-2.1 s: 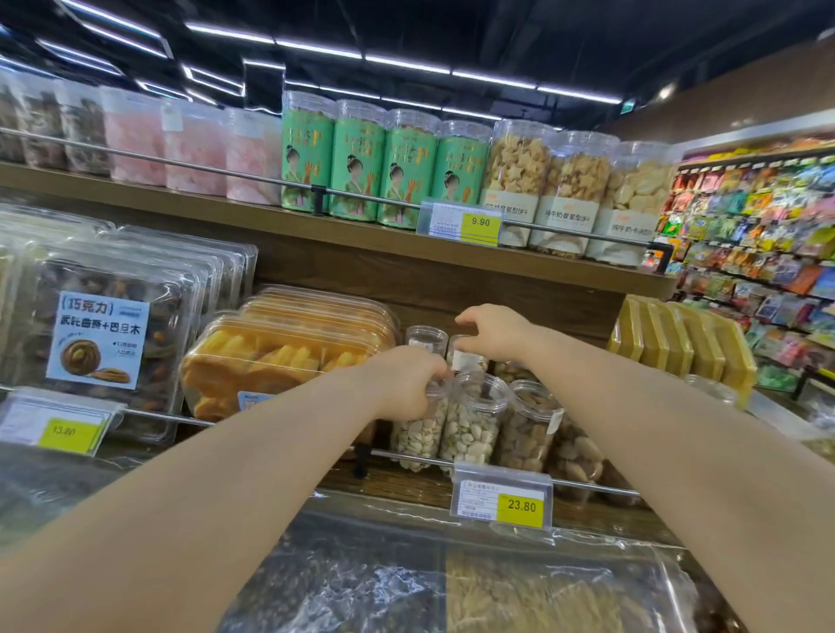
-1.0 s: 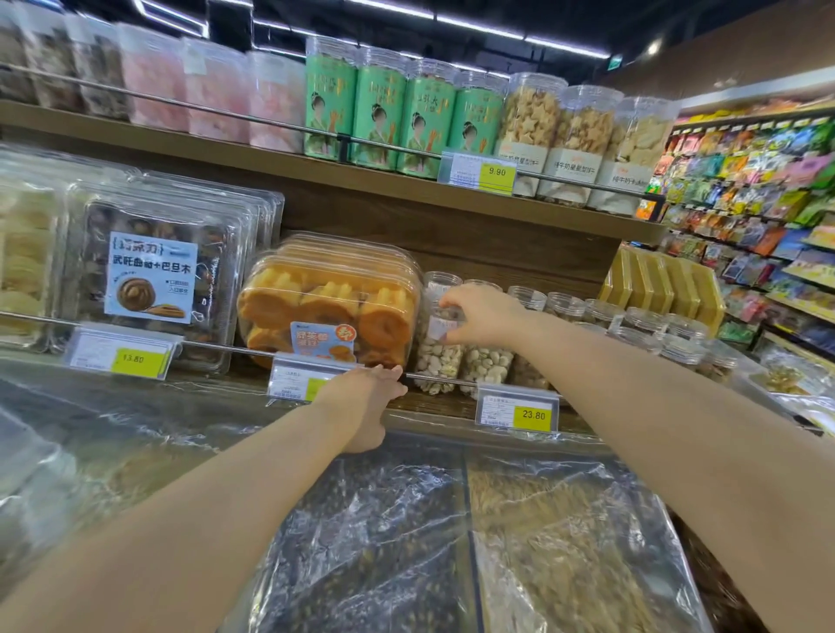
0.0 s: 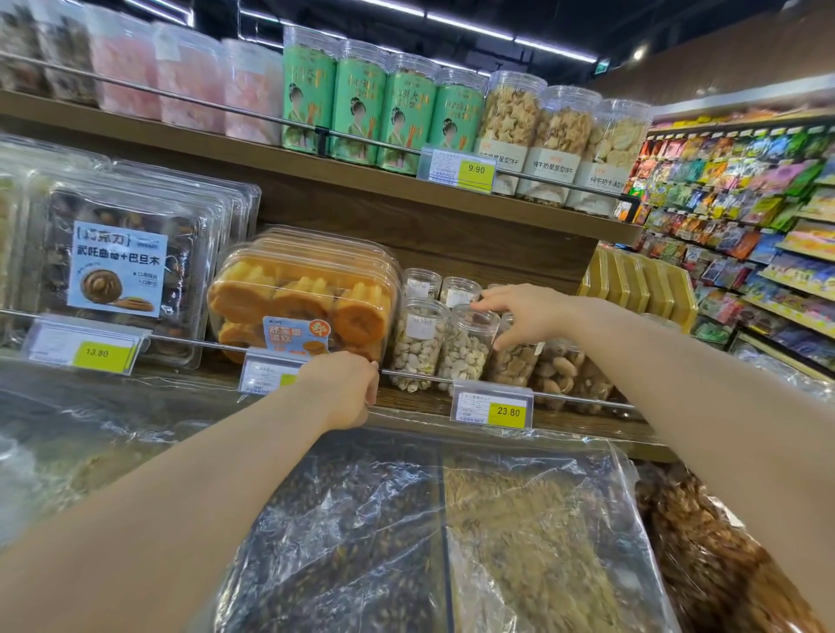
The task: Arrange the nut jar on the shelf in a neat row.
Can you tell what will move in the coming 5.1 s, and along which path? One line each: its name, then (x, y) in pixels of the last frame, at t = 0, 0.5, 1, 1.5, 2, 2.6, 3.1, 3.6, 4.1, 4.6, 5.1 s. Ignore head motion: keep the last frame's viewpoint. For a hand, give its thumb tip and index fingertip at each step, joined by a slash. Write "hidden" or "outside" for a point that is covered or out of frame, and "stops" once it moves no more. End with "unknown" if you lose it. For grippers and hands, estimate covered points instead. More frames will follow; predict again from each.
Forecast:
left hand: (358, 397)/(374, 399) (357, 399)/(382, 388) (384, 392)/(418, 345) (495, 342)/(492, 307) (485, 339)/(491, 305) stops
right hand: (488, 343)/(469, 305) (477, 348)/(462, 304) (481, 341)/(479, 283) (537, 303)/(532, 280) (494, 299)/(495, 290) (489, 299)/(495, 289) (495, 300)/(496, 288) (533, 304)/(541, 299) (541, 309)/(535, 296) (538, 310)/(530, 293) (539, 308)/(521, 285)

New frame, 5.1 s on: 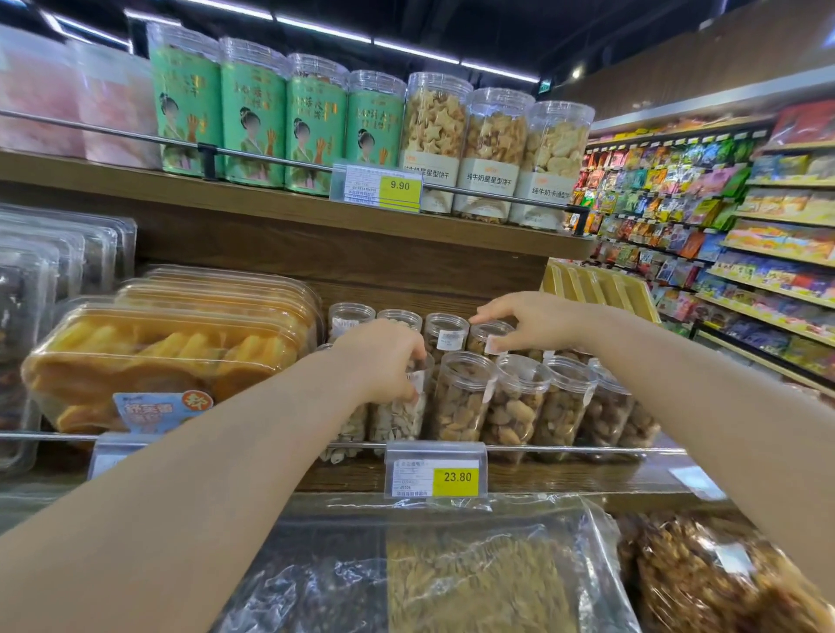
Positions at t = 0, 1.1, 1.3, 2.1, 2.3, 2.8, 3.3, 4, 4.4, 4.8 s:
clear jar of almonds: (461, 398) (453, 399) (454, 396) (456, 404) (454, 402) (454, 400) (454, 401) (453, 421) stops
left hand: (422, 393)/(426, 350) (421, 393)/(427, 345) (434, 408)/(430, 349) (460, 390)/(472, 360) (458, 392)/(469, 362) (462, 405)/(467, 369) (465, 409)/(469, 364) (537, 387)/(532, 350) (536, 387)/(528, 356) (538, 387)/(529, 358)
right hand: (486, 344)/(464, 317) (458, 394)/(450, 346) (471, 371)/(463, 318) (505, 397)/(507, 355) (512, 408)/(503, 347) (498, 395)/(505, 363) (512, 410)/(499, 353) (560, 334)/(560, 317) (533, 334)/(529, 314) (513, 331)/(523, 330)

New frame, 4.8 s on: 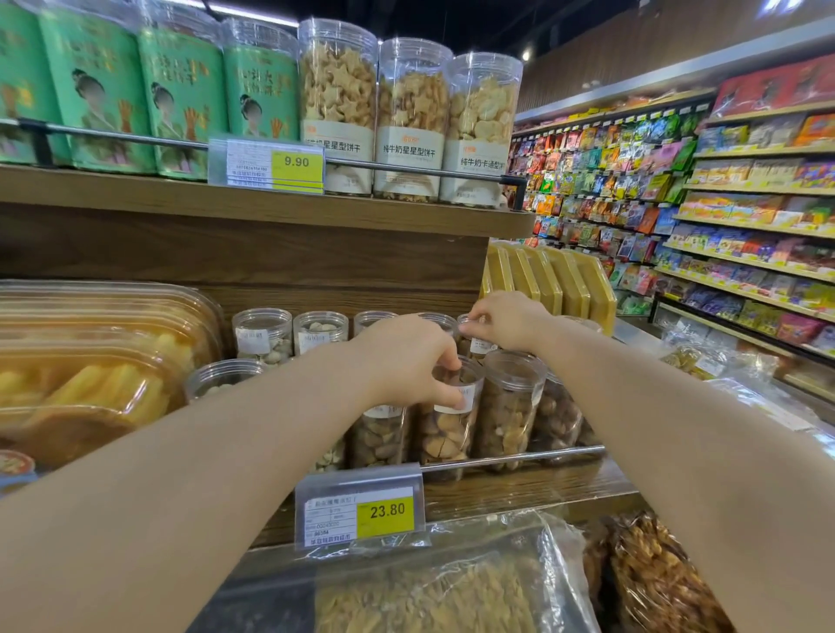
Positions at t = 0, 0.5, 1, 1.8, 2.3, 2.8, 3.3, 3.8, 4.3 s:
left hand: (475, 391)/(468, 356) (472, 388)/(467, 354) (472, 392)/(466, 358) (528, 387)/(534, 358) (525, 389)/(534, 359) (526, 389)/(536, 359) (526, 389)/(534, 360) (527, 389)/(536, 358) (535, 399)/(539, 358)
right hand: (455, 324)/(468, 322) (503, 359)/(486, 340) (500, 389)/(492, 352) (532, 328)/(525, 314) (517, 335)/(517, 318) (536, 337)/(524, 320) (542, 383)/(533, 347) (557, 393)/(540, 344) (571, 408)/(548, 342)

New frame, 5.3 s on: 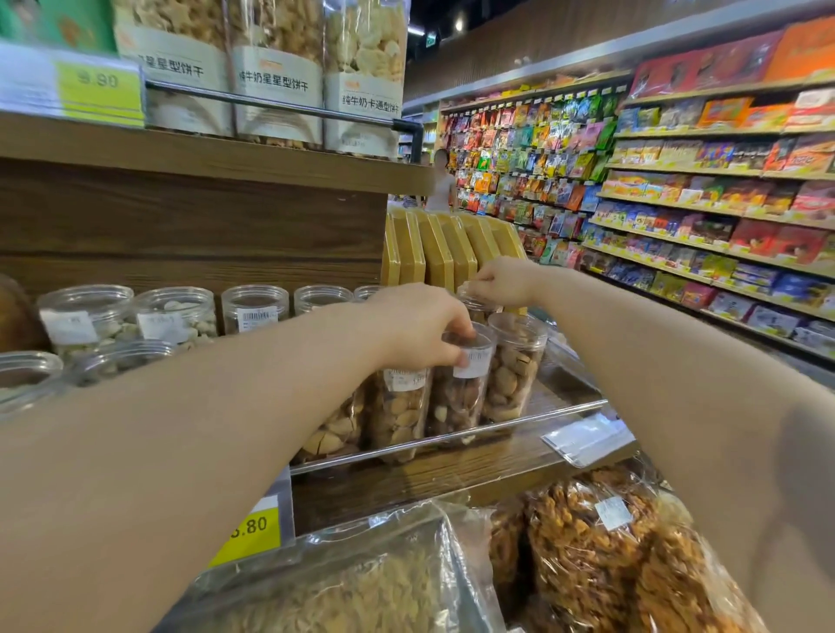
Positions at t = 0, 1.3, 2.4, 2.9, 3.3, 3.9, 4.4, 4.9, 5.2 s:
clear jar of pistachios: (22, 381) (22, 381) (22, 381) (22, 381) (22, 381) (22, 381) (19, 443) (58, 407) (58, 369)
clear jar of pistachios: (120, 362) (120, 362) (120, 362) (120, 362) (120, 362) (120, 362) (119, 427) (123, 400) (136, 408)
clear jar of macadamias: (461, 385) (459, 388) (459, 389) (460, 390) (457, 388) (452, 423) stops
clear jar of pecans: (511, 369) (511, 369) (513, 374) (510, 377) (514, 377) (516, 349) stops
left hand: (475, 354)/(481, 327) (472, 351)/(480, 328) (471, 353)/(477, 330) (472, 351)/(478, 328) (471, 363)/(485, 319) outside/(55, 345) (6, 387)/(15, 368) (44, 359)/(54, 322) (125, 339)/(157, 319)
right hand: (461, 284)/(472, 299) (502, 309)/(485, 298) (504, 365)/(510, 314) (506, 382)/(504, 312) (504, 378)/(497, 280) (235, 382)/(232, 306) (133, 380)/(123, 340) (144, 356)/(135, 316) (244, 325)/(237, 305)

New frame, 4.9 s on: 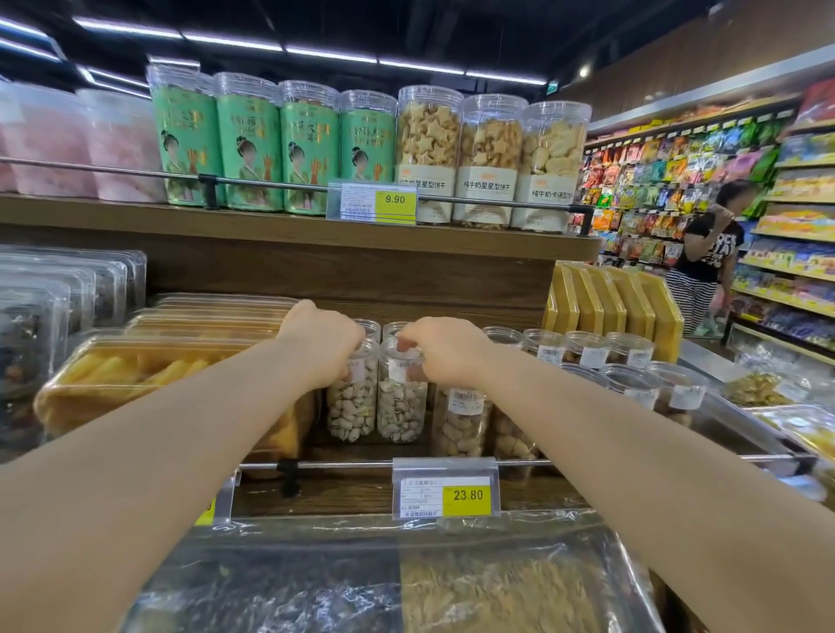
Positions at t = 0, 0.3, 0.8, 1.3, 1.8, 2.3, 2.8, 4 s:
clear jar of pistachios: (352, 395) (352, 372) stops
clear jar of pistachios: (402, 395) (426, 400) (426, 400) (426, 400) (426, 400) (426, 400) (426, 400) hidden
clear jar of almonds: (462, 415) (462, 415) (463, 411) (458, 397) (468, 377) stops
clear jar of pecans: (515, 441) (515, 441) (516, 412) (509, 393) (529, 372) stops
clear jar of almonds: (583, 378) (583, 378) (583, 378) (583, 378) (583, 427) (557, 420) (546, 403) (540, 402)
clear jar of macadamias: (631, 390) (631, 390) (631, 390) (631, 390) (635, 425) (608, 408) (594, 394) (586, 398)
left hand: (357, 365)/(355, 343) (414, 358)/(423, 347) (471, 382)/(466, 369) (465, 368)/(460, 356) (599, 426)/(614, 373) (583, 378)/(587, 371) (573, 366)/(572, 361) (614, 349)/(596, 332)
right hand: (406, 369)/(396, 343) (476, 355)/(465, 340) (536, 384)/(525, 376) (514, 369)/(501, 351) (653, 416)/(636, 363) (643, 383)/(624, 376) (624, 366)/(609, 359) (641, 347)/(627, 330)

